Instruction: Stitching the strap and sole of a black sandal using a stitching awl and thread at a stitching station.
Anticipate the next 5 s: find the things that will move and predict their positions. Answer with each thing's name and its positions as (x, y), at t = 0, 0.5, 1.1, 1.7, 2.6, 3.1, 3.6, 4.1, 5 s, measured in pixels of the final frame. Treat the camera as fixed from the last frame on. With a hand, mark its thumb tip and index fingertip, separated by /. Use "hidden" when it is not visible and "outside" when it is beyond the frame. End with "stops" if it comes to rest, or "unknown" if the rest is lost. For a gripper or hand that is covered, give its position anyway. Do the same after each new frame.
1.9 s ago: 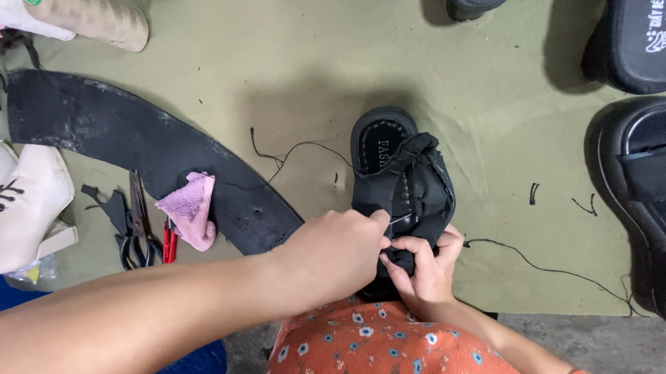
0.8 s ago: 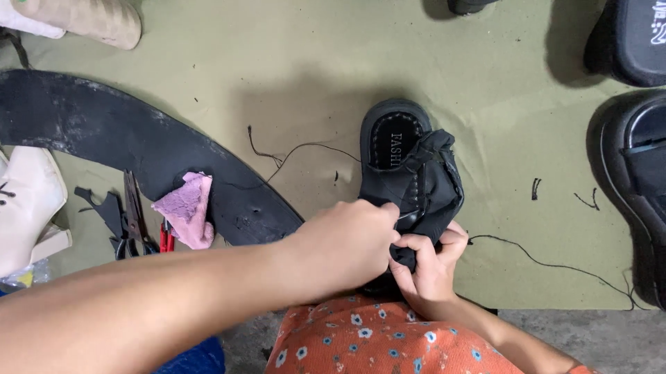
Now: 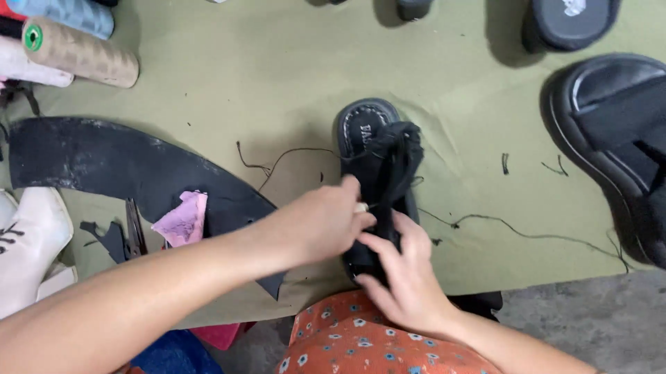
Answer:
black strappy sandal: (379, 189) (376, 191) (389, 173) (395, 164) (401, 161) (400, 162) (399, 164) (345, 226) (332, 229)
stitching awl: (361, 208) (364, 211) hidden hidden hidden hidden hidden (319, 232) (317, 243)
long black thread: (520, 234) (520, 234) (520, 234) (520, 234) (520, 234) (520, 234) (520, 234) (520, 234) (414, 167)
left hand: (369, 215)/(354, 209) (363, 225)/(341, 220) (363, 212)/(353, 204) (385, 203)/(364, 199) (388, 202)/(369, 199) (395, 206)/(378, 196) (394, 202)/(387, 192) (325, 241)/(315, 245) (319, 255)/(305, 252)
right hand: (366, 272)/(363, 237) (357, 263)/(361, 252) (374, 241)/(363, 234) (368, 230)/(367, 235) (366, 231)/(374, 236) (369, 231)/(382, 241) (366, 235)/(381, 232) (407, 199)/(395, 146) (398, 154)/(394, 153)

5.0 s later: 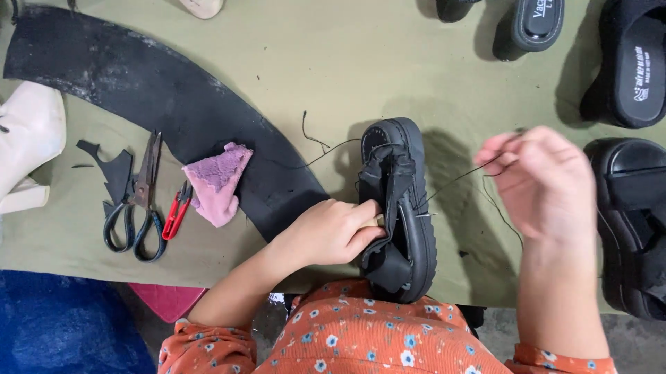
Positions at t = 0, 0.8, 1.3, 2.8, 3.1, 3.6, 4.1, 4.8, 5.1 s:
long black thread: (485, 175) (490, 137) (472, 162) (481, 192) (475, 190) (489, 180) (488, 183) (485, 196) (490, 218)
left hand: (378, 230)/(362, 225) (381, 230)/(363, 225) (381, 229)/(363, 224) (382, 227)/(366, 222) (383, 227)/(366, 222) (383, 227)/(373, 221) (382, 227)/(375, 220) (379, 227)/(374, 221) (383, 228)/(381, 212)
right hand: (514, 155)/(511, 153) (520, 146)/(512, 148) (517, 156)/(516, 170) (483, 209)/(456, 209) (479, 204)/(465, 207) (445, 219)/(446, 228) (442, 221)/(445, 234) (437, 218)/(440, 239) (448, 221)/(441, 233)

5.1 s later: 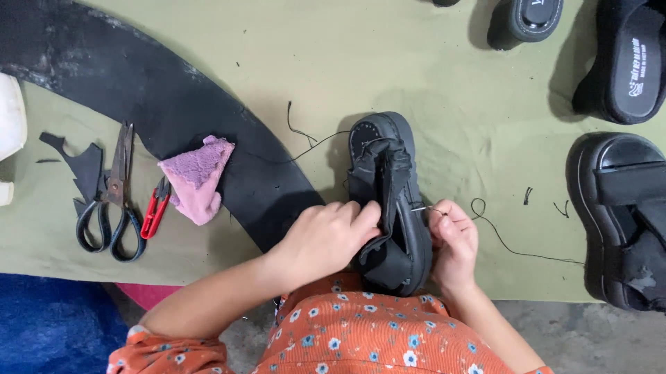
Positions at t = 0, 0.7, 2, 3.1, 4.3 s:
black strappy sandal: (389, 204) (374, 208) (386, 218) (400, 211) (407, 187)
stitching awl: (378, 221) (371, 230) (370, 239) hidden hidden
long black thread: (482, 215) (486, 218) (484, 222) (497, 224) (497, 224)
left hand: (374, 229)/(372, 212) (374, 239)/(366, 209) (367, 258)/(374, 238) (379, 232)/(395, 217) (387, 203)/(388, 209)
right hand: (440, 220)/(432, 231) (390, 241)/(395, 213) (396, 251)/(407, 224) (407, 240)/(430, 224) (403, 227)/(436, 220)

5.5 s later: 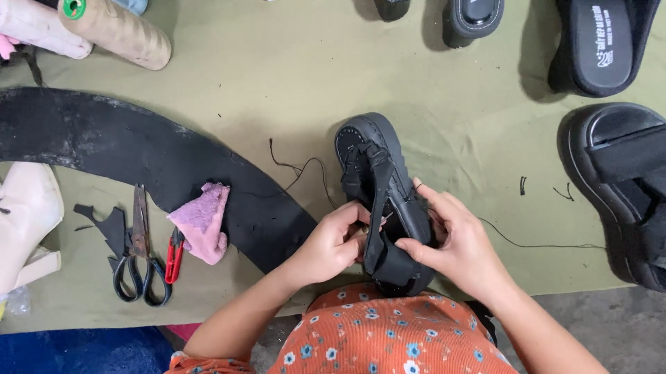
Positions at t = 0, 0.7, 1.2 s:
left hand: (377, 231)/(378, 229) (359, 229)/(369, 235) (360, 247)/(373, 208)
right hand: (400, 245)/(418, 184) (403, 254)/(427, 192) (416, 247)/(427, 208)

